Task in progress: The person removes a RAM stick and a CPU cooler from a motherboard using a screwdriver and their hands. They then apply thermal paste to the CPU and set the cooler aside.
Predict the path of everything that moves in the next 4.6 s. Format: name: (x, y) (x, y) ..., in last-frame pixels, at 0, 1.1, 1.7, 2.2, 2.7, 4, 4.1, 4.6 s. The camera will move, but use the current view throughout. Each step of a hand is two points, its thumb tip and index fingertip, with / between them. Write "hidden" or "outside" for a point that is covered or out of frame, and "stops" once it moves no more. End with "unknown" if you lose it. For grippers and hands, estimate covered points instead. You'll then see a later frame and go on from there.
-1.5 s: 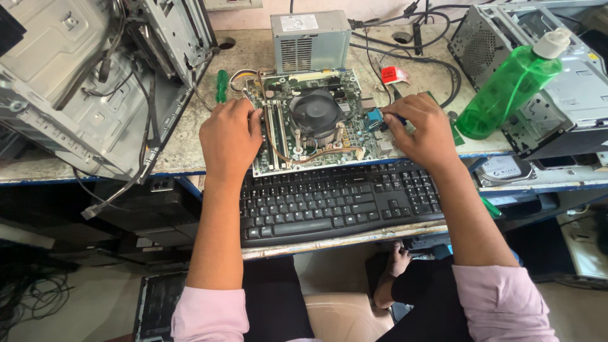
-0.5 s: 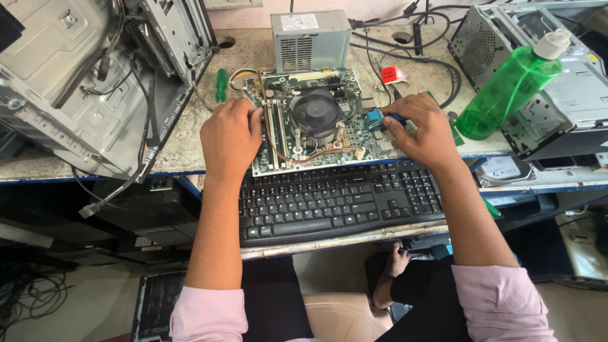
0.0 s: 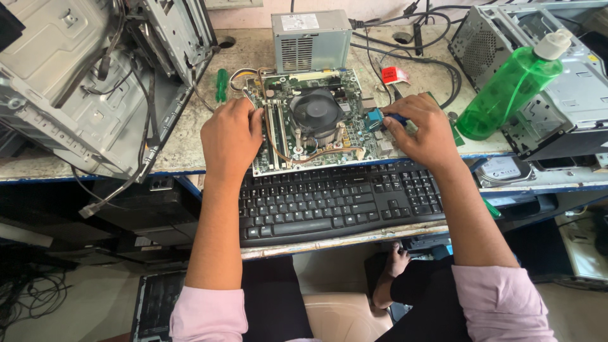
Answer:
left hand: (260, 110)/(248, 118) (261, 110)/(249, 117) (261, 111)/(249, 118) (261, 110)/(249, 117) (261, 111)/(249, 118) (259, 109)/(248, 117) (260, 109)/(249, 117) (245, 115)/(237, 119)

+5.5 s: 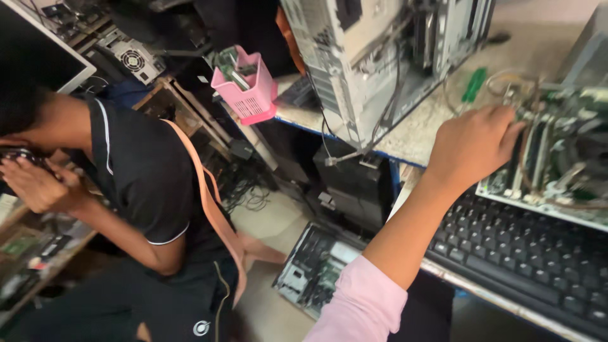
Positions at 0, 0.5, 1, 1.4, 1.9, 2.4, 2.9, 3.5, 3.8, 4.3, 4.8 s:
green-handled screwdriver: (471, 93) (471, 93) (471, 93) (471, 93) (494, 101) (512, 43) (509, 49) (530, 48) (514, 80) (509, 100) (511, 99)
left hand: (520, 125)/(503, 124) (513, 121)/(497, 122) (553, 141)/(537, 134) (564, 136)/(547, 135) (496, 133)/(477, 128) (534, 104)/(517, 109) (540, 108)/(526, 110) (541, 107)/(524, 113) (513, 121)/(494, 124) (527, 128)/(510, 118) (561, 139)/(551, 131)
right hand: (442, 170)/(443, 165) (410, 193)/(412, 192) (568, 197)/(571, 193) outside outside outside outside outside outside outside outside

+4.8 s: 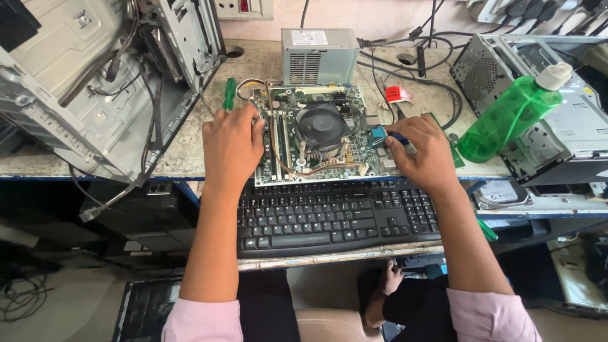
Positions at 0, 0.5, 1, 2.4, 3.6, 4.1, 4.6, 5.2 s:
black CPU cooler fan with heatsink: (321, 125) (321, 125) (321, 125) (321, 125) (324, 125) (324, 125) (335, 112) (351, 117)
left hand: (262, 123)/(254, 119) (262, 123)/(253, 119) (263, 124)/(254, 119) (263, 121)/(253, 115) (279, 121)/(282, 112) (280, 122)/(283, 114) (283, 127)/(285, 119) (303, 163)/(323, 151)
right hand: (390, 141)/(388, 130) (391, 140)/(389, 130) (391, 140)/(389, 129) (387, 138)/(387, 118) (327, 154)/(329, 90) (326, 154)/(328, 89) (332, 146)/(344, 75) (342, 148)/(363, 74)

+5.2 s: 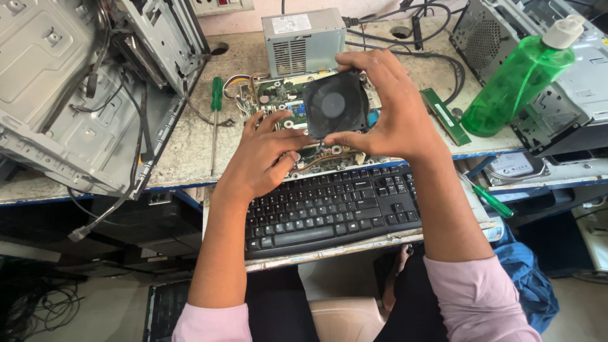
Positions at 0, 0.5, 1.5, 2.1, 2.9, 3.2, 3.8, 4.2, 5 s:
black CPU cooler fan with heatsink: (334, 105) (334, 105) (332, 106) (330, 107) (329, 103) (324, 103) (311, 110) stops
left hand: (293, 158)/(314, 143) (292, 156)/(300, 132) (291, 160)/(299, 134) (294, 161)/(303, 136) (267, 112)/(255, 113) (257, 108)/(247, 110) (234, 102)/(229, 106) (201, 114)/(207, 126) (211, 112)/(217, 135)
right hand: (328, 141)/(340, 57) (327, 142)/(341, 58) (326, 142)/(337, 60) (325, 142)/(337, 60) (323, 140)/(336, 63) (320, 141)/(330, 68) (314, 141)/(316, 82) stops

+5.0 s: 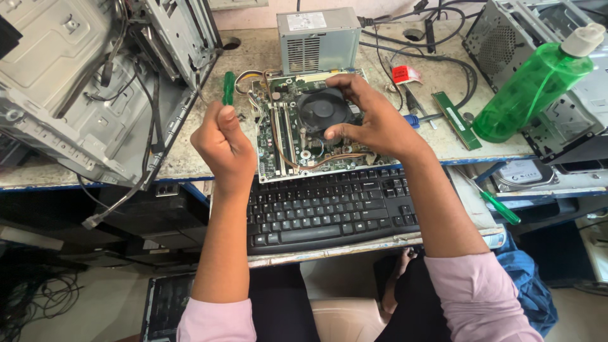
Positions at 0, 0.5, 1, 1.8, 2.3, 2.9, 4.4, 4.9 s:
black power cord with plug: (367, 22) (367, 22) (367, 22) (367, 14) (365, 18) (367, 18) (359, 17) (386, 10)
left hand: (227, 106)/(230, 129) (242, 105)/(238, 130) (250, 100)/(247, 123) (245, 93)/(244, 88) (250, 95)/(248, 92) (244, 93)/(242, 89) (291, 40)/(284, 11) (286, 45)/outside
right hand: (325, 139)/(327, 84) (324, 140)/(327, 83) (332, 127)/(338, 72) (382, 17)/(379, 11) (381, 18)/(379, 17) (384, 22)/(384, 18) (372, 20)/(369, 17) (402, 14)/(398, 12)

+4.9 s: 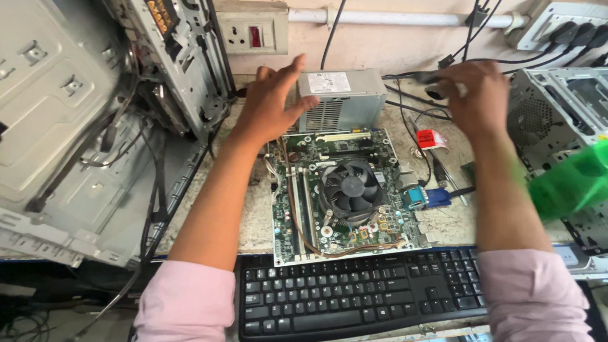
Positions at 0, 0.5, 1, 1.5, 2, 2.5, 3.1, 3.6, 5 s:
black power cord with plug: (427, 78) (405, 126) stops
left hand: (317, 105)/(300, 57) (307, 144)/(281, 68) (307, 144)/(283, 69) (317, 124)/(285, 63) (317, 120)/(287, 67) (319, 120)/(292, 69) (320, 125)/(294, 78) (320, 127)/(295, 96) (326, 135)/(299, 104)
right hand: (443, 81)/(438, 79) (413, 102)/(411, 85) (379, 160)/(369, 115) (371, 212)/(366, 167) (347, 264)/(338, 243) (340, 254)/(335, 245) (343, 250)/(337, 244) (352, 245)/(339, 241) (347, 245)/(333, 240)

